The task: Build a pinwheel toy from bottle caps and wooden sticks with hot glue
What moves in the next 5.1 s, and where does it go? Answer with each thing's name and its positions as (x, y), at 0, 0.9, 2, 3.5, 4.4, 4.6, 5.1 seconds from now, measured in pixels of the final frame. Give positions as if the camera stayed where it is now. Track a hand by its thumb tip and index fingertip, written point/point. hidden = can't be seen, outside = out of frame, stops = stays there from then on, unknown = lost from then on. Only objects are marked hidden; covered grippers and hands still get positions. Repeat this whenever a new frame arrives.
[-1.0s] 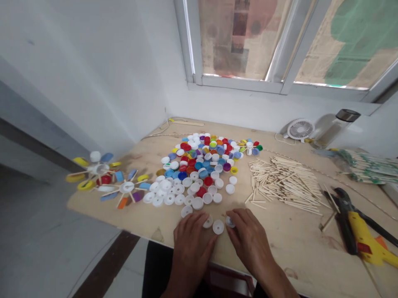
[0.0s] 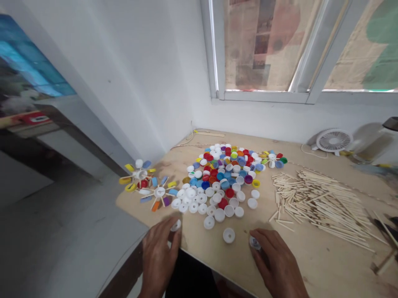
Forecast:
white bottle cap with a hole: (176, 225) (174, 217) stops
white bottle cap with a printed code: (229, 236) (233, 238) (232, 238) (221, 232) hidden hidden hidden
white bottle cap with a dark center hole: (255, 243) (253, 244) (255, 242) (251, 239) (238, 231) (242, 233) (238, 232)
left hand: (176, 230)/(178, 220) (232, 240)/(236, 234) (231, 242)/(237, 233) (214, 244)/(223, 237) (237, 239)/(240, 230) (239, 241)/(244, 234) (233, 238)/(239, 231)
right hand: (255, 249)/(249, 236) (255, 248)/(247, 237) (256, 250)/(247, 234) (253, 243)/(247, 233) (307, 246)/(300, 238) (307, 242)/(302, 240) (384, 277)/(373, 265)

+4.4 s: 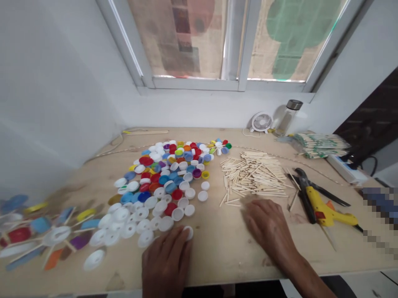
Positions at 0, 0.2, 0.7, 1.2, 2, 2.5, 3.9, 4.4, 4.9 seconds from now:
yellow hot glue gun: (322, 209) (322, 209) (322, 209) (317, 204) hidden hidden (289, 234) (270, 248) (248, 265)
short wooden stick: hidden hidden hidden hidden hidden hidden hidden (206, 237) (200, 244)
left hand: (186, 243)/(189, 232) (189, 243)/(193, 233) (183, 242)/(188, 233) (185, 245)/(188, 235) (182, 250)/(181, 237) (192, 243)/(192, 227) (244, 211)/(242, 216) (203, 230)/(202, 234) (200, 244)/(198, 240)
right hand: (248, 216)/(244, 211) (249, 212)/(246, 212) (293, 213)/(287, 208) (331, 214)/(323, 202) unknown

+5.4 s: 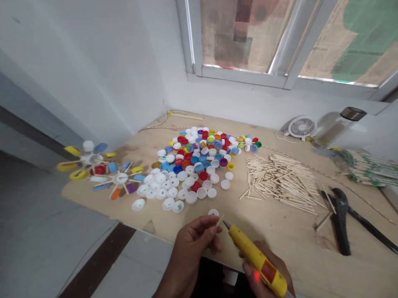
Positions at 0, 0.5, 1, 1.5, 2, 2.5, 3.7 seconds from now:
yellow hot glue gun: (258, 262) (256, 264) (257, 265) (258, 265) (258, 266) (276, 250) (274, 248)
short wooden stick: (219, 223) (219, 224) (220, 225) (218, 226) (218, 227) (204, 219) (207, 217)
left hand: (220, 227)/(218, 220) (220, 226)/(219, 221) (219, 229)/(219, 223) (219, 231)/(219, 224) (219, 233)/(218, 228) (202, 224)/(206, 220) (198, 223)/(208, 219)
right hand: (244, 267)/(244, 267) (244, 267)/(244, 268) (243, 269)/(250, 278) (244, 270)/(253, 281) (244, 268)/(255, 278) (261, 254)/(264, 241) (259, 251)/(257, 245)

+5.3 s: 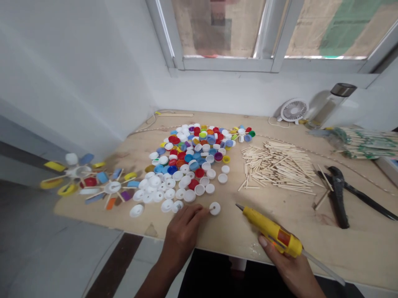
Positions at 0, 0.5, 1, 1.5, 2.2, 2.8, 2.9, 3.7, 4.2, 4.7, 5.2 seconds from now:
yellow hot glue gun: (274, 233) (281, 233) (288, 234) (327, 235) (306, 236) (316, 237) (317, 239) (285, 256) (279, 258) (282, 260) (286, 259)
left hand: (198, 216)/(208, 212) (203, 221)/(208, 214) (215, 214)/(218, 203) (213, 217)/(217, 207) (180, 212)/(179, 203) (248, 189)/(250, 192) (251, 187)/(252, 190) (239, 224)/(241, 224) (233, 229)/(238, 230) (235, 228)/(239, 229) (237, 229)/(240, 232)

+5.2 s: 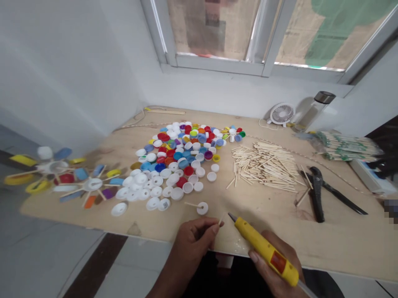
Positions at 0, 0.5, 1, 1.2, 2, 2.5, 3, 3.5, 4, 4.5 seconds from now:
yellow hot glue gun: (267, 252) (290, 245) (337, 217) (333, 214) stops
short wooden stick: (221, 221) (216, 226) (209, 222) (209, 221) (221, 232) (214, 225) (209, 211) stops
left hand: (222, 225)/(225, 228) (219, 227)/(221, 230) (212, 229)/(210, 225) (211, 229)/(209, 224) (222, 242)/(226, 241) (214, 234)/(220, 241) (198, 214)/(200, 202) (197, 211)/(202, 203) stops
right hand: (251, 252)/(264, 265) (273, 243)/(283, 255) (340, 225)/(334, 213) (338, 221)/(331, 211) (234, 243)/(226, 234) (212, 228)/(212, 233) (212, 213)/(212, 218) stops

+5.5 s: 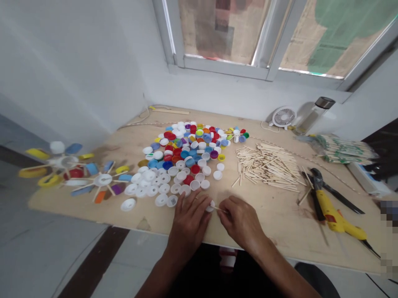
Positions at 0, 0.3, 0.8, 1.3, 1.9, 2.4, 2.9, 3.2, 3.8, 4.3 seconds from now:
white bottle cap with a dark center hole: (210, 205) (211, 205) (211, 204) (211, 204) (214, 214) (216, 217) (212, 209) stops
short wooden stick: hidden hidden hidden hidden (205, 215) (212, 230) (210, 222) stops
short wooden stick: (217, 209) (220, 209) (220, 210) (220, 209) (224, 211) (219, 205) (213, 197) stops
left hand: (207, 213)/(213, 202) (212, 224)/(213, 205) (215, 226)/(215, 205) (210, 223)/(213, 204) (203, 220)/(207, 205) (207, 220)/(213, 215) (203, 215)/(209, 207) stops
right hand: (222, 210)/(222, 217) (228, 215)/(224, 217) (229, 216)/(224, 216) (234, 211)/(229, 213) (245, 218)/(239, 214) (228, 229)/(219, 228) (232, 212)/(226, 209) (242, 189)/(238, 189) (259, 185)/(256, 185) (271, 168)/(268, 168)

